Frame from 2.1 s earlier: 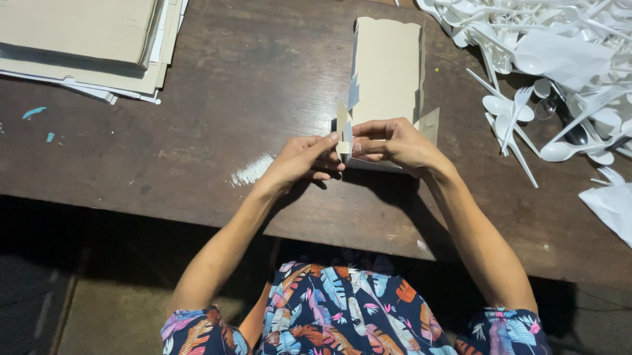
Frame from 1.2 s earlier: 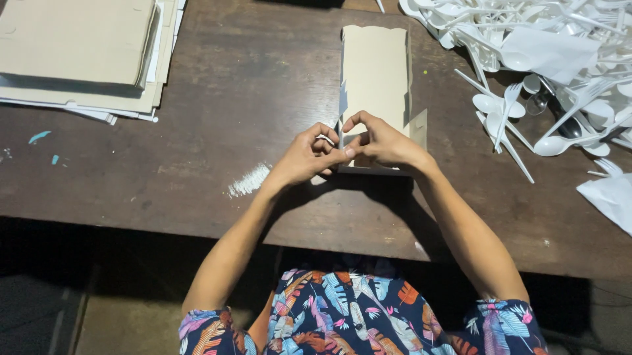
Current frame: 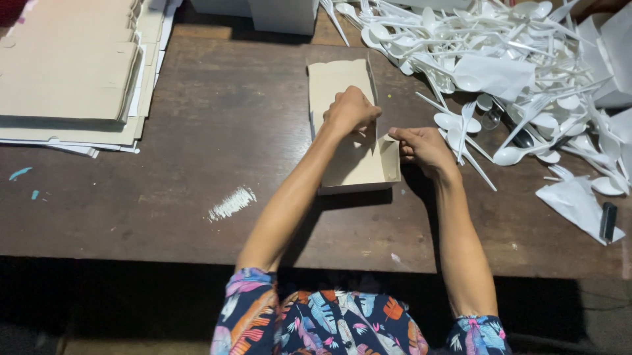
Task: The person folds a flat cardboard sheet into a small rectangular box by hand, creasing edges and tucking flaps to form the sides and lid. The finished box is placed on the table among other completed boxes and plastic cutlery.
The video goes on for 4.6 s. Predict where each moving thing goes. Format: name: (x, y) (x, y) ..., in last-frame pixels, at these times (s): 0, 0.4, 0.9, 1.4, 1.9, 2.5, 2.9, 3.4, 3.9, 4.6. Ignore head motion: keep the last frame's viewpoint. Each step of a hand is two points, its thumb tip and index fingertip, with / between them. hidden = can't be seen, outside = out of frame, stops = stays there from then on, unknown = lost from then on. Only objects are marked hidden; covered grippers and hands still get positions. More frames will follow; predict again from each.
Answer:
left hand: (378, 113)/(369, 117) (384, 144)/(378, 142) (384, 146)/(381, 136) (382, 149)/(385, 129) (383, 153)/(386, 135) (380, 146)/(386, 136) (372, 153)/(372, 149) (310, 145)/(304, 147) (309, 150)/(306, 151) (311, 143)/(309, 153)
right hand: (391, 133)/(390, 140) (388, 132)/(387, 141) (388, 137)/(388, 144) (391, 136)/(384, 141) (392, 141)/(389, 138) (390, 142)/(390, 137) (392, 141)/(393, 127) (337, 144)/(339, 142) (312, 149)/(316, 142) (319, 144)/(319, 143)

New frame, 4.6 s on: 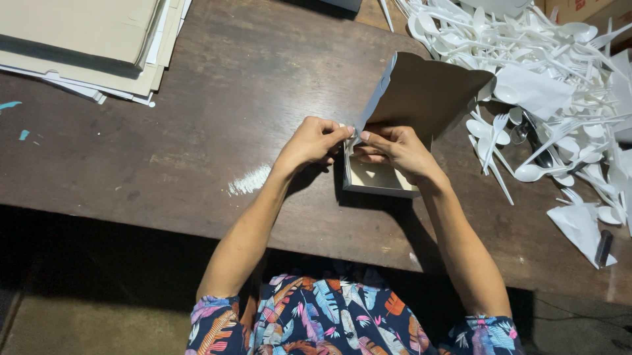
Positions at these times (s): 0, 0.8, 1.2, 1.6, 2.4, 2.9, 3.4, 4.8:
white cardboard box with scalloped lid: (399, 135) (398, 134) (398, 135) (397, 135) (391, 132) (398, 137) (396, 135) (384, 133)
left hand: (353, 133)/(347, 142) (367, 144)/(354, 98) (366, 141)/(364, 114) (360, 137)/(365, 115) (351, 116)/(351, 87) (488, 121)/(483, 111) (444, 135)/(447, 126) (409, 133)/(399, 141)
right hand: (362, 135)/(358, 133) (360, 134)/(354, 133) (362, 134)/(355, 135) (354, 136)/(348, 143) (458, 116)/(471, 106) (457, 124)/(463, 118) (456, 126)/(456, 122) (443, 138)/(453, 129)

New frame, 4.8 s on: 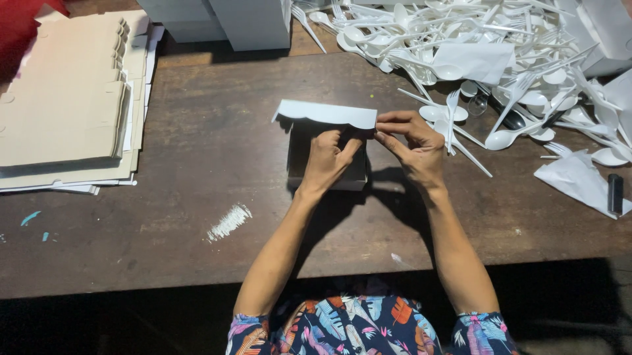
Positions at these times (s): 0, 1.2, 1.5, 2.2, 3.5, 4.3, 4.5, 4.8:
white cardboard box with scalloped lid: (327, 145) (377, 157) (362, 150) (357, 149) (367, 146) (371, 145) stops
left hand: (357, 137)/(351, 147) (341, 174)/(315, 142) (318, 127)/(312, 121) (322, 124)/(320, 114) (328, 128)/(320, 109) (329, 127)/(315, 115) (330, 127)/(316, 115) (330, 126)/(318, 119)
right hand: (375, 134)/(378, 124) (429, 110)/(434, 98) (416, 111)/(427, 103) (315, 126)/(322, 130) (340, 132)/(341, 125) (342, 131)/(342, 124) (343, 132)/(344, 122) (347, 133)/(348, 123)

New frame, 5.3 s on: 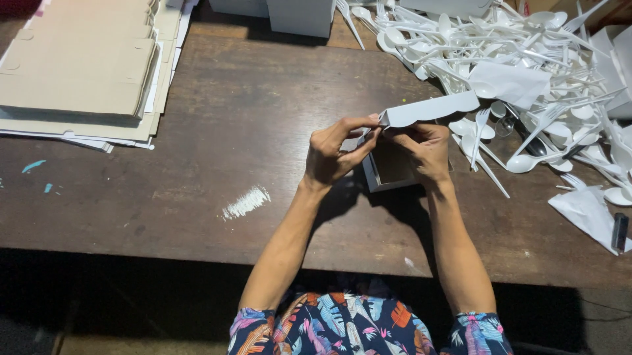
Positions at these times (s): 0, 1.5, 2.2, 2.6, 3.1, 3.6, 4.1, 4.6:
white cardboard box with scalloped lid: (412, 142) (411, 140) (416, 144) (411, 150) (409, 148) (393, 152) (397, 160) (396, 160)
left hand: (378, 128)/(377, 124) (381, 134)/(384, 128) (387, 135)/(382, 119) (376, 131)/(379, 116) (373, 126)/(373, 124) (356, 123)/(356, 108) (363, 132)/(369, 121) (354, 155)/(369, 137)
right hand: (385, 133)/(389, 122) (390, 131)/(394, 122) (389, 126)/(390, 124) (385, 133)/(390, 136) (387, 122)/(388, 131) (435, 169)/(475, 145) (444, 151)/(442, 135) (432, 164)/(432, 144)

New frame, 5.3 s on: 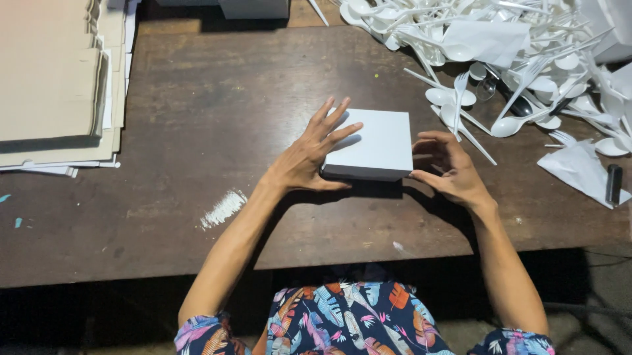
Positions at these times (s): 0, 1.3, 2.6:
white cardboard box with scalloped lid: (366, 144) (366, 136) (299, 85)
left hand: (354, 190)/(364, 127) (339, 148)/(337, 101) (231, 43)/(242, 65)
right hand: (412, 175)/(422, 134) (401, 127)/(400, 91) (339, 128)/(335, 71)

